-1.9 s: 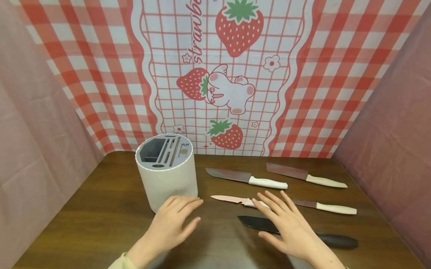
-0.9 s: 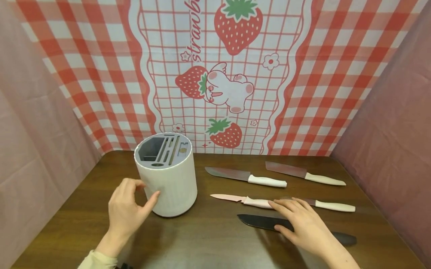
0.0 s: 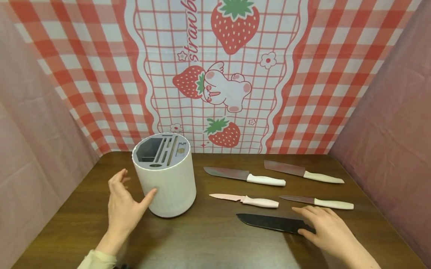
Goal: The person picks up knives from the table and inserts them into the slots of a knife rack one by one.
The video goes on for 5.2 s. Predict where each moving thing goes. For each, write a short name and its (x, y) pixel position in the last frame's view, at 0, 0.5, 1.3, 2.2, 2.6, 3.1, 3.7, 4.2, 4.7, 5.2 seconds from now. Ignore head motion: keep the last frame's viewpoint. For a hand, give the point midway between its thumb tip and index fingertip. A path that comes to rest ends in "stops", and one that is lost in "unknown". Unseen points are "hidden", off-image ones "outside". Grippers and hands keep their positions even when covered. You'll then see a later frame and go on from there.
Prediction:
right hand: (298, 219) (310, 223) (324, 227) (335, 233) (343, 236) (344, 238) (348, 240) (355, 235) (359, 229) (359, 224)

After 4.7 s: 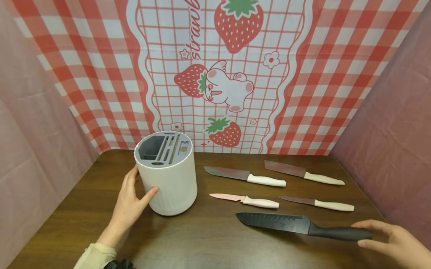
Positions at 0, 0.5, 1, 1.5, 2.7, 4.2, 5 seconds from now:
large black knife: (301, 225) (300, 221) (297, 217) (295, 211) (284, 200) (276, 192) (262, 187)
left hand: (153, 175) (153, 175) (153, 176) (153, 176) (152, 175) (148, 167) (153, 161)
right hand: (359, 232) (360, 226) (359, 218) (351, 205) (333, 184) (303, 164) (287, 158)

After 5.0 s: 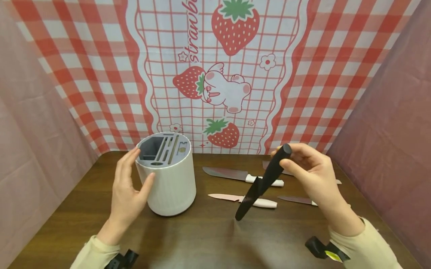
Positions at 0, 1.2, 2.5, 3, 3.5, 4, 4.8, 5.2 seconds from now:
large black knife: (259, 186) (239, 186) (228, 184) (227, 187) (224, 189) (221, 188) (213, 186) (206, 181)
left hand: (152, 161) (197, 165) (232, 177) (234, 179) (231, 181) (229, 179) (220, 176) (210, 169)
right hand: (283, 157) (249, 155) (234, 158) (230, 162) (230, 162) (238, 160) (251, 165) (255, 168)

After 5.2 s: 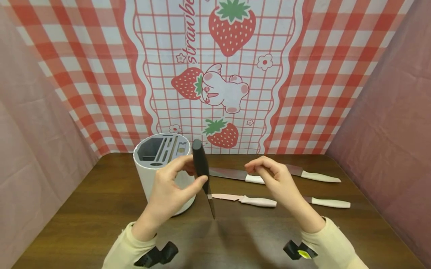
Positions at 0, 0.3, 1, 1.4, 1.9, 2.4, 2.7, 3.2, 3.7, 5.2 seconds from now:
large black knife: (205, 180) (200, 173) (188, 167) (181, 163) (168, 154) (156, 148) (150, 143) (138, 139) (126, 135) (139, 137)
left hand: (209, 169) (200, 164) (186, 158) (172, 151) (156, 147) (144, 144) (135, 141) (119, 136) (106, 132) (127, 129)
right hand: (253, 167) (258, 170) (273, 177) (275, 181) (274, 186) (271, 188) (271, 189) (271, 190) (269, 192) (268, 197)

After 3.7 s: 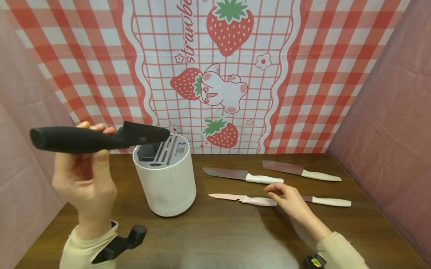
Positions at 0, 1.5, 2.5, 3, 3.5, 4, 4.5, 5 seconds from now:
large black knife: (124, 135) (138, 138) (153, 139) (156, 139) (159, 139) stops
left hand: (104, 133) (125, 129) (151, 125) (153, 122) (158, 124) (161, 127) stops
right hand: (269, 191) (268, 197) (269, 198) stops

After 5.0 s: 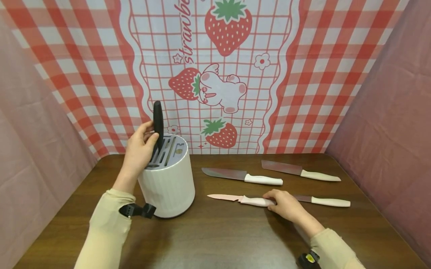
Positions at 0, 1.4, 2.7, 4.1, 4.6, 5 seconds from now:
small pink paring knife: hidden (240, 197) (236, 187) (231, 182) (232, 185) (232, 187)
left hand: (162, 127) (153, 130) (203, 172) (223, 183) (223, 182) (226, 181)

